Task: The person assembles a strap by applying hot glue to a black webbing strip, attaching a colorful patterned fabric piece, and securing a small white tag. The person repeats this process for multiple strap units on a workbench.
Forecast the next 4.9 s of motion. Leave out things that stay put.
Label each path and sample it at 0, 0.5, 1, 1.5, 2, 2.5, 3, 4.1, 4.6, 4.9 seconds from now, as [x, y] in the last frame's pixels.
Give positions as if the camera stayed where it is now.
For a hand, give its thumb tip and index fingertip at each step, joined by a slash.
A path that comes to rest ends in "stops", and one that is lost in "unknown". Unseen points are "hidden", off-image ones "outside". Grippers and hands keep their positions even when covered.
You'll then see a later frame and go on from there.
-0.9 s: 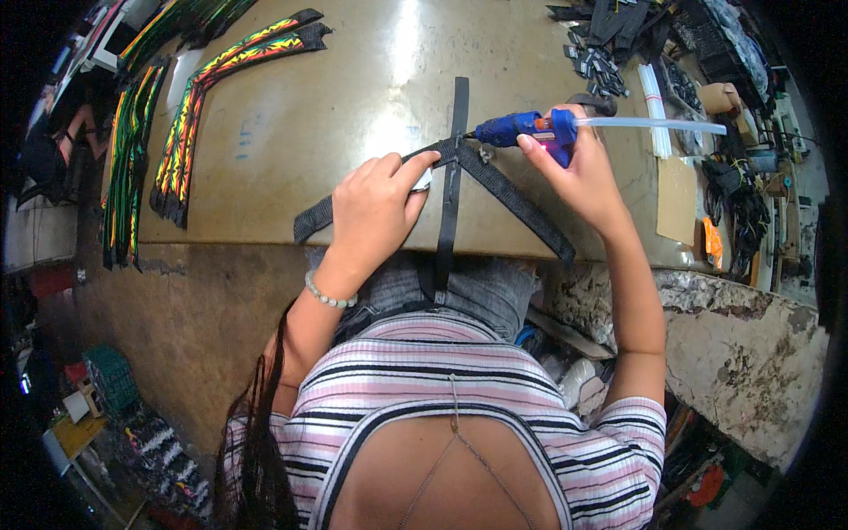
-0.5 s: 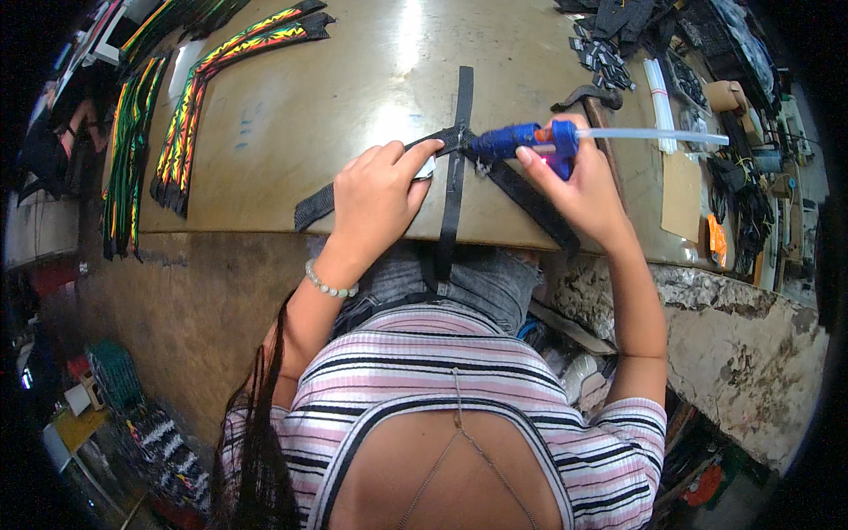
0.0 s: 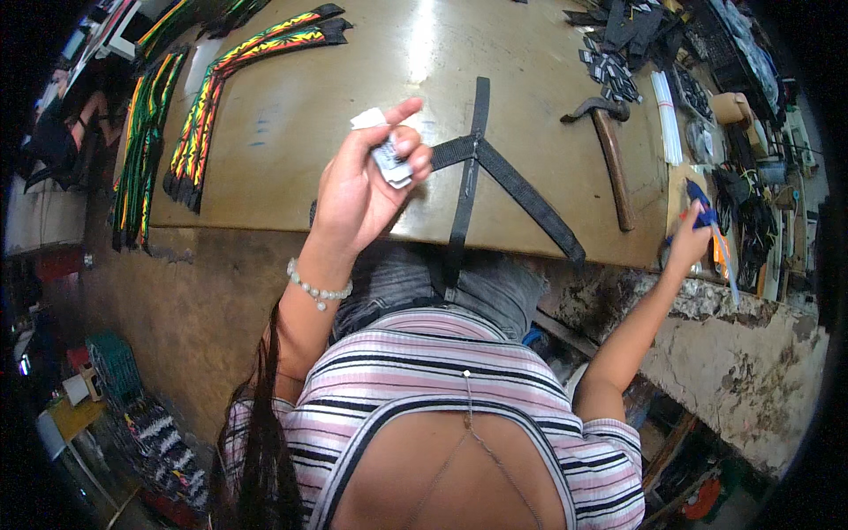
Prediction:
bunch of small white tags: [384, 148] [423, 157] [356, 130] [423, 170] [421, 183] [444, 149] [443, 152] [460, 160] [444, 152] [426, 173]
single small white tag: hidden hidden [504, 145] [487, 183] [478, 192] [470, 147] [469, 145] hidden [463, 144] [463, 144]
wooden-handled claw hammer: [610, 148] [610, 148] [610, 148] [610, 148] [610, 148] [610, 148] [610, 148] [610, 148] [610, 153] [515, 175]
left hand: [377, 122]/[421, 97] [455, 142]/[465, 114] [397, 121]/[423, 107] [471, 183]/[470, 170] [464, 196]/[463, 184] [461, 153]/[439, 148] [457, 157]/[449, 140] [467, 164]/[466, 139] [457, 158]/[453, 128] [439, 171]/[430, 151]
right hand: [697, 195]/[696, 211] [461, 173]/[454, 161] [519, 166]/[518, 159] [508, 179]/[509, 151] [486, 194]/[476, 186] [474, 144]/[484, 148] [495, 184]/[515, 162] [485, 130]/[490, 115] [607, 158]/[623, 164] [517, 194]/[531, 206]

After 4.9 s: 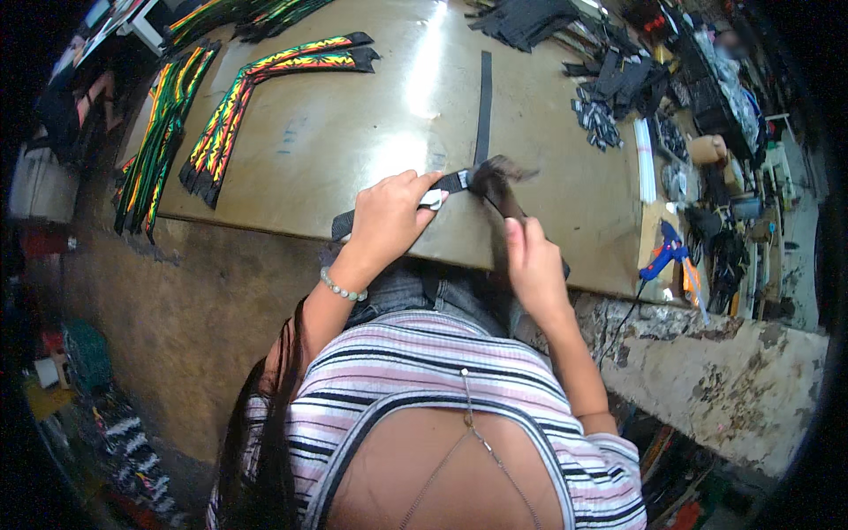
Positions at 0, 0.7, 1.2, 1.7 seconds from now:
black Y-shaped webbing strap: [477, 178] [485, 176] [470, 126] [661, 31]
bunch of small white tags: [432, 199] [419, 103] [387, 16] [387, 16]
single small white tag: [464, 179] [464, 179] [461, 121] [658, 18]
wooden-handled claw hammer: [509, 207] [592, 187] [589, 196] [589, 196]
left hand: [443, 198]/[436, 180] [432, 107]/[409, 114] [432, 42]/[458, 15] unknown
right hand: [509, 223]/[519, 235] [571, 195]/[583, 183] [488, 140]/[497, 133] [654, 37]/[656, 39]

